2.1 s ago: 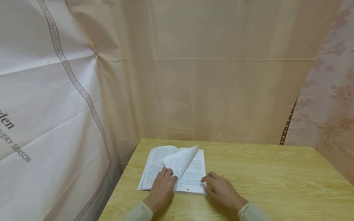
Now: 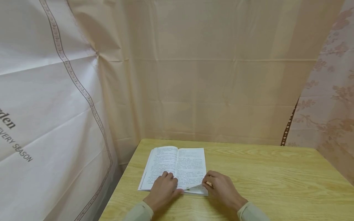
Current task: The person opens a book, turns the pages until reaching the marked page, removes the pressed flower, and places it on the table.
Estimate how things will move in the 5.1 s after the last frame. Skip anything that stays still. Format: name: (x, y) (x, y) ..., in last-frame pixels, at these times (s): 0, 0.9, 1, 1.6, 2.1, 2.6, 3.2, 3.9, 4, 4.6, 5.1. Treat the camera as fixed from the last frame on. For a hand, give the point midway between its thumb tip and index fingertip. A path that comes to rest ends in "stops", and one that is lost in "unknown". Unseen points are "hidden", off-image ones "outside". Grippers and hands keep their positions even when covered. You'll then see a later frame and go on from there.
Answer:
left hand: (179, 188) (175, 183) (174, 184) (177, 187) (178, 190) (182, 188) (176, 184) (173, 182) (172, 183) (179, 188) (179, 188)
right hand: (203, 185) (203, 190) (203, 191) (205, 189) (206, 189) (204, 187) (205, 178) (204, 191) (204, 190) (205, 187) (204, 186)

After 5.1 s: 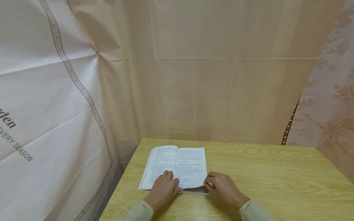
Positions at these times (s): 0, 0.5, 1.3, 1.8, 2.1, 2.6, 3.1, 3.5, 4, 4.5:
left hand: (180, 188) (178, 182) (173, 177) (174, 180) (175, 183) (179, 189) (180, 189) (178, 184) (174, 180) (174, 181)
right hand: (205, 185) (207, 179) (204, 189) (204, 190) (205, 188) (205, 189) (205, 185) (203, 178) (203, 187) (204, 190)

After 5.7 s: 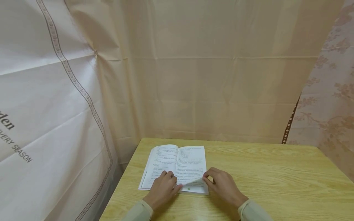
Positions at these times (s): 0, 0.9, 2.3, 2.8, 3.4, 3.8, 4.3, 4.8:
left hand: (178, 185) (172, 179) (179, 186) (181, 190) (179, 183) (178, 173) (177, 176) (175, 183)
right hand: (204, 179) (203, 189) (205, 189) (205, 188) (204, 177) (204, 184) (204, 190) (204, 191)

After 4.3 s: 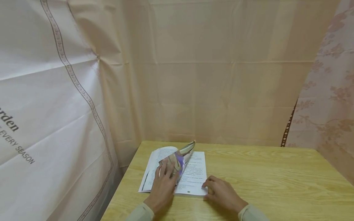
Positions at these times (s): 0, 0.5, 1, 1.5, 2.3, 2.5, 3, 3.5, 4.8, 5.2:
left hand: (177, 178) (175, 185) (179, 190) (180, 190) (182, 188) (180, 186) (174, 181) (175, 180) (174, 186) (181, 191)
right hand: (204, 192) (204, 193) (204, 193) (205, 190) (205, 185) (205, 181) (203, 190) (204, 192) (205, 191) (205, 188)

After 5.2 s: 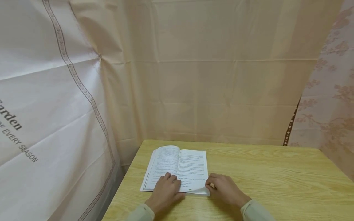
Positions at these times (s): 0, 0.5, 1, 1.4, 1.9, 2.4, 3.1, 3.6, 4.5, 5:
left hand: (183, 190) (182, 184) (179, 172) (177, 180) (176, 183) (176, 186) (181, 191) stops

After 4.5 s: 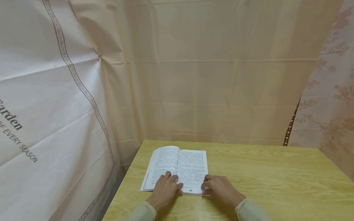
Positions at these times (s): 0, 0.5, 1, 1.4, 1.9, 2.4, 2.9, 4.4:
left hand: (184, 189) (183, 190) (177, 182) (178, 181) (181, 184) (172, 176) (169, 177) (176, 180)
right hand: (202, 191) (205, 187) (205, 181) (203, 191) (204, 192) (205, 189) stops

